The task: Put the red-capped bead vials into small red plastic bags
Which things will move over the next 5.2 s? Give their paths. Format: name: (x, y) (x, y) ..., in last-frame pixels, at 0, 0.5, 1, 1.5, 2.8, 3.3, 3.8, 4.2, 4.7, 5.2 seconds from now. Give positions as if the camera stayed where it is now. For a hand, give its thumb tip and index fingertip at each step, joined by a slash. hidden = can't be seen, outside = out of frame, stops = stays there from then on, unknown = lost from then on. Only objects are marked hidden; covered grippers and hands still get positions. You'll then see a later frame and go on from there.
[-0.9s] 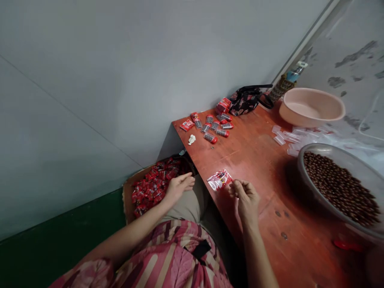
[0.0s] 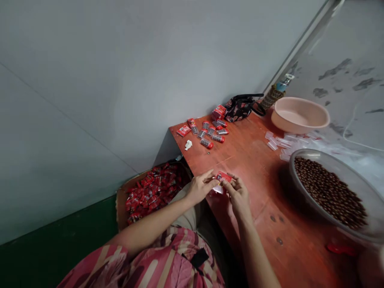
small red plastic bag: (221, 181) (198, 173) (185, 166) (187, 164) (206, 167) (208, 168) (207, 171) (203, 171) (171, 172) hidden
red-capped bead vial: (206, 144) (204, 142) (211, 156) (200, 173) (207, 181) (210, 179) (208, 180) (204, 181) hidden hidden
left hand: (219, 183)/(220, 178) (198, 170)/(198, 175) (185, 164)/(185, 167) (186, 161)/(187, 162) (207, 171)/(209, 174) (210, 176)/(212, 177) (210, 178)/(212, 182) (204, 175)/(207, 180) (179, 179)/(182, 182) (218, 186)/(222, 181)
right hand: (223, 180)/(226, 174) (204, 142)/(206, 140) (215, 155)/(217, 151) (201, 177)/(200, 175) (208, 184)/(208, 181) (211, 183)/(211, 181) (212, 184)/(213, 186) (209, 188)/(209, 180) (218, 186)/(219, 185) (232, 190)/(231, 191)

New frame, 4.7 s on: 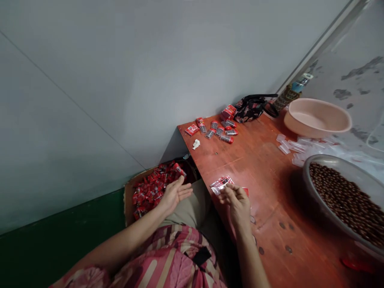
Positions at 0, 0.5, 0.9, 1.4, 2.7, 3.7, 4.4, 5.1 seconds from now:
small red plastic bag: hidden (224, 184) (232, 182) (213, 168) (228, 160) (214, 169) (224, 173) (226, 177)
red-capped bead vial: hidden hidden hidden hidden (241, 168) hidden (226, 188) (225, 188)
left hand: (187, 178)/(189, 180) (225, 188)/(230, 182) (227, 185)/(230, 177) (213, 163)/(206, 173) (229, 157)/(224, 163) (213, 163)/(213, 168) (228, 176)/(227, 175) (231, 181)/(228, 186)
right hand: (226, 187)/(227, 186) (241, 193)/(239, 194) (235, 182)/(238, 177) (225, 144)/(226, 143) (248, 156)/(246, 157) unknown

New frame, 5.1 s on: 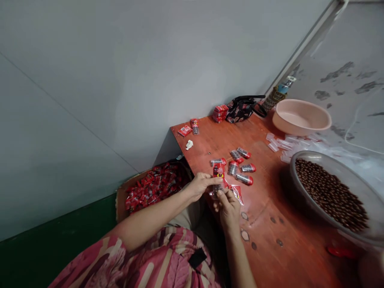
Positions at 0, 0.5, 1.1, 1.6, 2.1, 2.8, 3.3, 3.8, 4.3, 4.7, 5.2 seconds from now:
small red plastic bag: hidden hidden (215, 184) (216, 184) (214, 177) (198, 169) (208, 169) (216, 171) (216, 172) (213, 172) (175, 166)
red-capped bead vial: (218, 162) (218, 162) (218, 162) (218, 162) (218, 162) (215, 160) (214, 182) (217, 184) (217, 183) (214, 182) hidden
left hand: (223, 180)/(221, 185) (216, 184)/(218, 188) (195, 181)/(197, 175) (215, 183)/(218, 180) (214, 180)/(214, 184) (199, 166)/(199, 170) (211, 168)/(210, 172) (219, 175)/(219, 179) (219, 175)/(219, 180) (217, 176)/(217, 181) (178, 172)/(187, 174)
right hand: (219, 192)/(218, 195) (218, 196)/(221, 190) (231, 196)/(236, 187) (229, 188)/(229, 176) (220, 178)/(221, 174) (214, 162)/(215, 164) (214, 187)/(216, 185) (219, 188)/(219, 185) (219, 189)/(223, 184) (219, 189)/(221, 183) (223, 187)/(224, 185)

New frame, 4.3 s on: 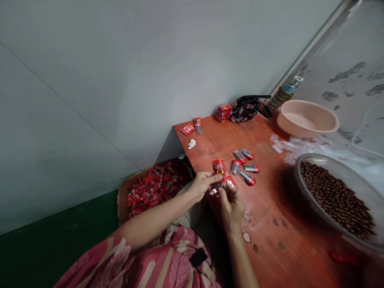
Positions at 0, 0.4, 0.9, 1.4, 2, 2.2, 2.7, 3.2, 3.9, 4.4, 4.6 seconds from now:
small red plastic bag: (219, 172) (216, 172) (178, 165) hidden hidden hidden hidden hidden hidden hidden hidden
small red plastic bag: hidden hidden (216, 184) (216, 184) (217, 184) (217, 185) (211, 176) (214, 176) (221, 176) stops
red-capped bead vial: (248, 178) (248, 178) (248, 178) (248, 178) (248, 178) (248, 176) (254, 180) (223, 190) stops
left hand: (222, 175)/(222, 181) (220, 176)/(220, 181) (180, 171)/(189, 173) (219, 185)/(223, 181) (219, 182)/(219, 181) (220, 182)/(216, 187) (213, 170)/(212, 173) (216, 169)/(214, 172) (227, 181)/(226, 184) stops
right hand: (221, 190)/(225, 185) (222, 190)/(223, 183) (226, 188)/(226, 186) (231, 191)/(230, 190) (226, 181)/(227, 176) (234, 173)/(237, 174) (250, 183)/(256, 179) (223, 199)/(224, 193) (224, 197)/(225, 190) stops

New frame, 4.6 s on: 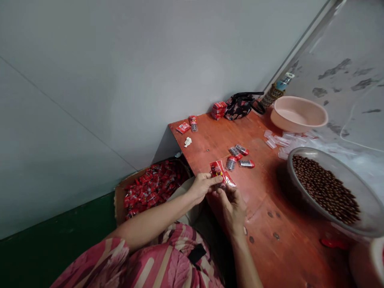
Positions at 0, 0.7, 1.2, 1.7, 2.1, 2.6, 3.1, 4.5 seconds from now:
red-capped bead vial: (219, 184) (217, 186) (216, 192) hidden hidden hidden hidden hidden
red-capped bead vial: (231, 163) (231, 163) (231, 163) (231, 163) (231, 163) (231, 163) (231, 163) (217, 185)
left hand: (223, 178)/(222, 181) (219, 180)/(220, 184) (222, 188)/(222, 191) (182, 178)/(186, 176) (215, 183)/(219, 177) (216, 181)/(216, 175) (212, 176)/(211, 182) (216, 173)/(216, 176)
right hand: (220, 191)/(223, 186) (221, 195)/(223, 185) (221, 197)/(223, 191) (232, 187)/(230, 187) (230, 189)/(229, 189) (222, 177)/(223, 170) (216, 167)/(216, 167) (219, 193)/(219, 189)

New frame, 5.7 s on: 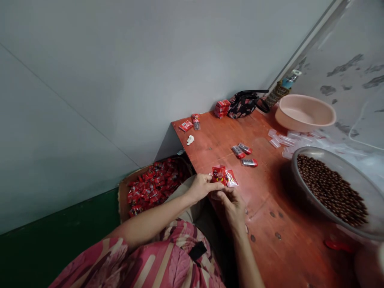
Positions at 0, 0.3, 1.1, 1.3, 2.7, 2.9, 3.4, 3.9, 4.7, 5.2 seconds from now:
small red plastic bag: (219, 177) (221, 185) (214, 174) (217, 178) hidden hidden hidden hidden hidden hidden
small red plastic bag: hidden hidden hidden hidden (214, 178) (214, 178) (223, 177) (220, 179) (211, 167) (220, 171)
red-capped bead vial: (249, 162) (249, 162) (249, 162) (249, 162) (249, 162) (249, 162) (249, 162) (249, 162) (230, 179) (223, 183)
left hand: (224, 185)/(217, 190) (224, 196)/(211, 198) (221, 178)/(219, 182) (222, 185)/(220, 190) (204, 180)/(204, 171) (218, 180)/(219, 172) (221, 180)/(221, 171) (220, 176)/(221, 180) (211, 164)/(211, 167) (221, 168)/(220, 171)
right hand: (222, 192)/(222, 190) (233, 183)/(229, 178) (215, 194)/(216, 190) (217, 195)/(216, 193) (227, 191)/(226, 191) (227, 192)/(226, 191) (226, 174)/(230, 169) (229, 166)/(228, 170) (232, 186)/(234, 184) (224, 191)/(226, 189)

